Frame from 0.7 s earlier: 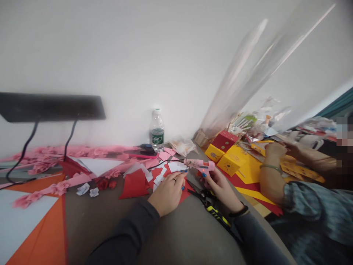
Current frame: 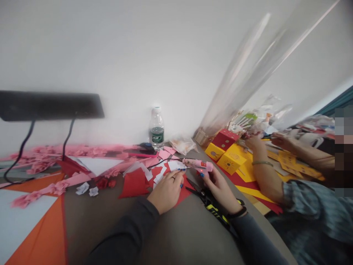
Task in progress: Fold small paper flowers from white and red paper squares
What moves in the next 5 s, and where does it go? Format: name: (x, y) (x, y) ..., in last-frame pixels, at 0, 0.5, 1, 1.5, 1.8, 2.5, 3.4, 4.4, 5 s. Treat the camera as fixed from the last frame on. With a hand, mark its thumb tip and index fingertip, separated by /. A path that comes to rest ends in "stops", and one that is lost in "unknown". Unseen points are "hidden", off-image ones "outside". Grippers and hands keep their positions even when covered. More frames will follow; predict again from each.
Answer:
pink hot glue gun: (200, 166) (196, 167) (197, 166) (197, 166) (196, 167) (194, 168) (207, 159) (200, 163) (197, 164)
left hand: (178, 185)/(187, 176) (177, 186)/(186, 177) (176, 184)/(185, 176) (175, 184)/(183, 177) (175, 183)/(183, 179) (172, 183)/(179, 174) (174, 183)/(178, 172) (174, 184)/(182, 173) (176, 185)/(183, 174)
right hand: (202, 173)/(200, 165) (198, 174)/(195, 167) (198, 173)/(196, 163) (197, 173)/(196, 165) (197, 175)/(196, 167) (191, 174)/(190, 166) (205, 165)/(197, 166) (199, 170)/(194, 172) (196, 172)/(192, 171)

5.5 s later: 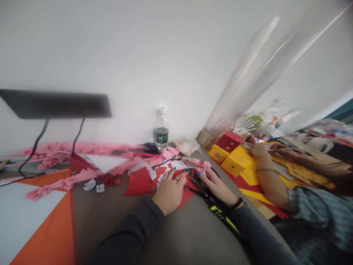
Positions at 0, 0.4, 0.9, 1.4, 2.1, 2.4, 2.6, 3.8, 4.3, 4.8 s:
small folded red paper piece: hidden hidden hidden hidden hidden hidden hidden (175, 172) (148, 193) (142, 189)
left hand: (181, 186)/(189, 176) (181, 187)/(188, 175) (180, 185)/(186, 180) (177, 183)/(181, 177) (177, 183)/(181, 177) (177, 183)/(181, 177) (177, 183)/(182, 177) (177, 171)/(177, 174) (148, 186)/(148, 186) (140, 187)/(139, 180)
right hand: (198, 173)/(193, 170) (198, 174)/(194, 170) (197, 174)/(194, 169) (198, 173)/(195, 169) (196, 176)/(193, 169) (198, 177)/(195, 169) (197, 177)/(194, 169) (229, 189)/(232, 179) (154, 193)/(152, 189) (147, 184)/(146, 183)

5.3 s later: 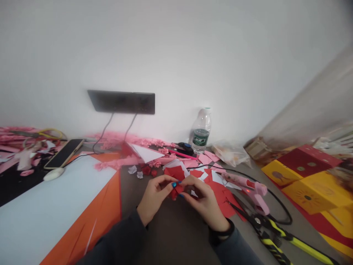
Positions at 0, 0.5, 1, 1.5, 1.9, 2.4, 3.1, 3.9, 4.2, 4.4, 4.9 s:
right hand: (179, 190)/(180, 188) (181, 188)/(179, 191) (181, 185)/(183, 188) (182, 186)/(182, 185) (181, 186)/(183, 190) (181, 187)/(180, 191) (185, 185)/(181, 193) (183, 185)/(182, 188) stops

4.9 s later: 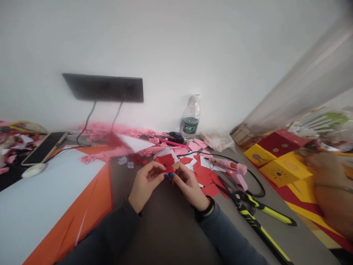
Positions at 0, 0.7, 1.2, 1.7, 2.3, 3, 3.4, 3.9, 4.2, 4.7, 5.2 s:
left hand: (166, 174)/(165, 171) (168, 176)/(166, 169) (169, 175)/(167, 173) (167, 174)/(165, 171) (168, 172)/(167, 174) (162, 175)/(165, 179) (163, 174)/(165, 177) (163, 175)/(166, 180) (162, 175)/(165, 179) (166, 176)/(168, 174) (171, 177)/(167, 172)

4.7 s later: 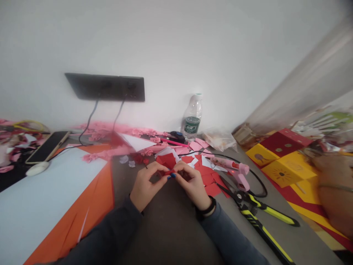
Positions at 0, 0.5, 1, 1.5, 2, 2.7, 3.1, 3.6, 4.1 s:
left hand: (167, 175)/(169, 173) (172, 176)/(169, 171) (168, 172)/(165, 169) (166, 173)/(169, 170) (168, 173)/(169, 170) (168, 173)/(171, 168) (170, 180)/(171, 170) (170, 176)/(168, 168) (171, 181)/(162, 175)
right hand: (173, 173)/(172, 175) (172, 170)/(171, 173) (177, 171)/(175, 172) (170, 177)/(167, 178) (170, 177)/(168, 179) (171, 174)/(172, 177) (172, 173)/(174, 176) (171, 173)/(172, 178) (177, 181)/(175, 184)

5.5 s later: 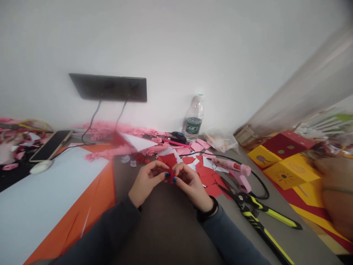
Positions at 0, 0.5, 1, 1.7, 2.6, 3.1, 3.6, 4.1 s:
left hand: (170, 173)/(168, 169) (168, 175)/(169, 167) (169, 175)/(168, 166) (171, 176)/(169, 173) (171, 170)/(168, 170) (174, 174)/(175, 177) (173, 174)/(174, 173) (172, 173)/(174, 172)
right hand: (174, 177)/(175, 175) (171, 176)/(169, 170) (171, 175)/(171, 169) (173, 172)/(175, 173) (175, 171)/(175, 173) (176, 171)/(175, 171) (176, 171)/(174, 173) (174, 173)/(172, 176)

